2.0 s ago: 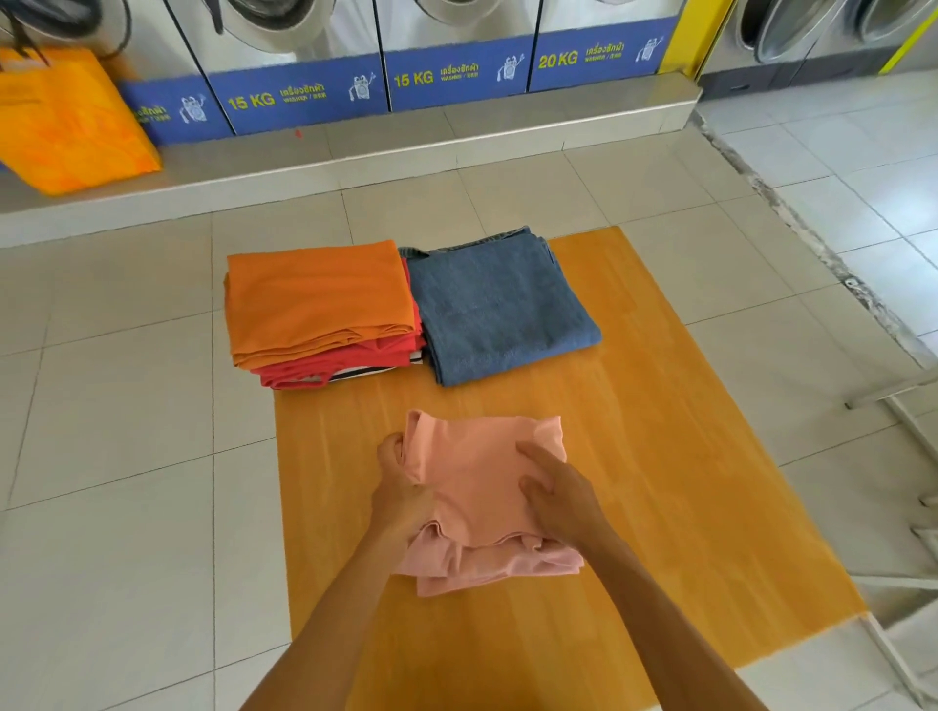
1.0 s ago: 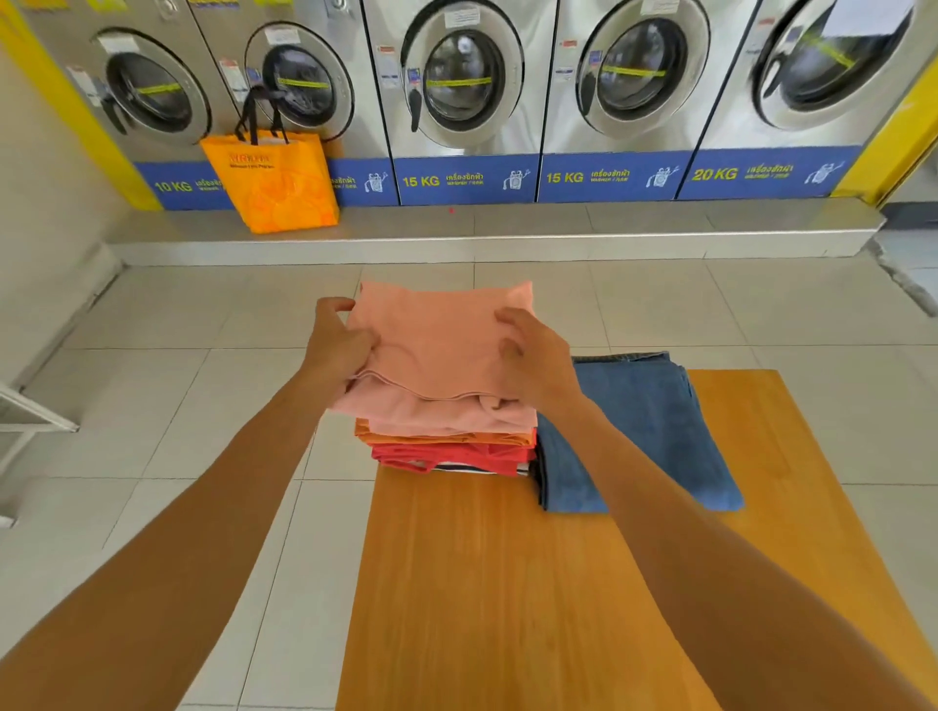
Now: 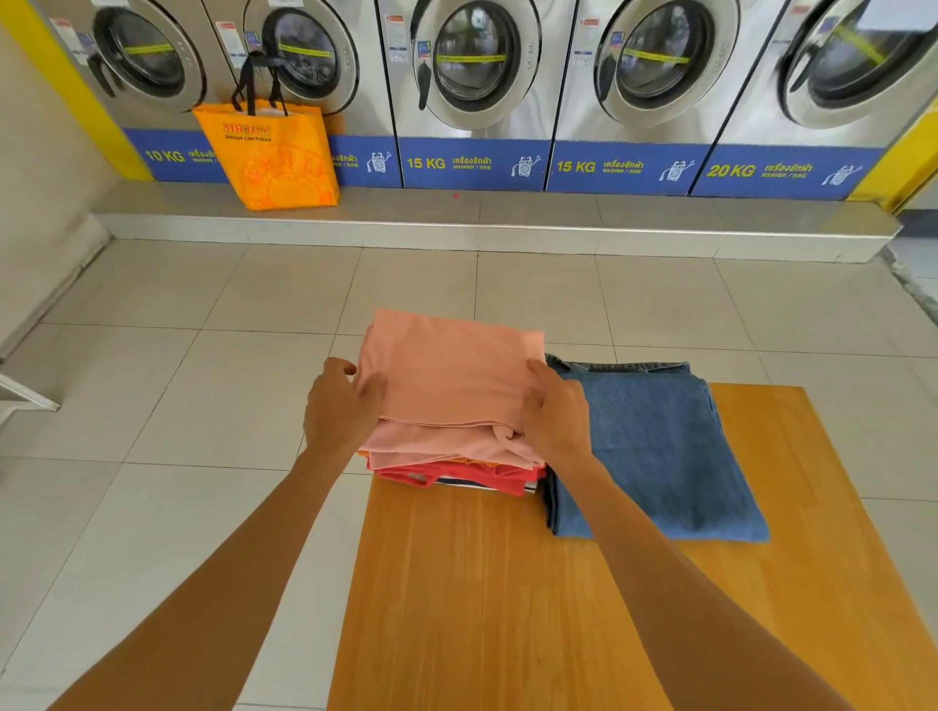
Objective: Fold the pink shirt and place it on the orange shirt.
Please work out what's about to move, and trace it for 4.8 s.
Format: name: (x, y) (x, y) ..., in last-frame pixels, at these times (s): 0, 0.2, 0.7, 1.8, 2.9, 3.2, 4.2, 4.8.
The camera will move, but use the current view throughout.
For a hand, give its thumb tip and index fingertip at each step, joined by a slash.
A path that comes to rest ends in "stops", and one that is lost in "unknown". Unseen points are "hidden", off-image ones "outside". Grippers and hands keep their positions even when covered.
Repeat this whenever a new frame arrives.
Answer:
left hand: (377, 377)/(352, 371) (380, 379)/(365, 367) (400, 404)/(405, 397) (459, 367)/(452, 332) (521, 456)/(526, 429) (513, 459)/(519, 446) (418, 376)/(400, 342) (423, 355)/(418, 332)
right hand: (537, 389)/(534, 359) (531, 398)/(530, 369) (492, 411)/(482, 407) (523, 357)/(549, 358) (554, 409)/(557, 448) (531, 333)/(533, 333) (460, 381)/(485, 343) (462, 388)/(503, 354)

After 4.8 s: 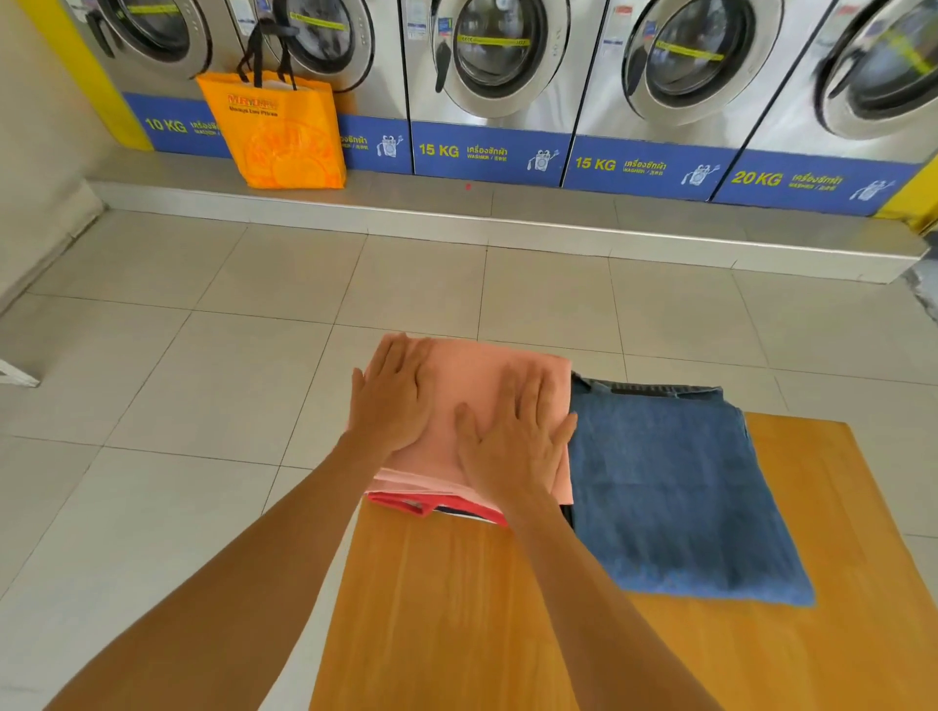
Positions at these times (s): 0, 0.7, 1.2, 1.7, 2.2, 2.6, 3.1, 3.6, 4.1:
left hand: (426, 366)/(422, 337) (377, 351)/(381, 369) (377, 346)/(370, 363) (348, 416)/(356, 434) (517, 403)/(484, 356) (537, 432)/(488, 363) (547, 425)/(487, 355) (551, 442)/(484, 357) (508, 404)/(478, 357)
right hand: (469, 408)/(518, 369) (426, 404)/(445, 353) (412, 407)/(441, 353) (419, 403)/(439, 353) (535, 367)/(551, 368) (566, 354)/(571, 387) (547, 488)/(538, 533) (563, 364)/(565, 386) (515, 374)/(515, 350)

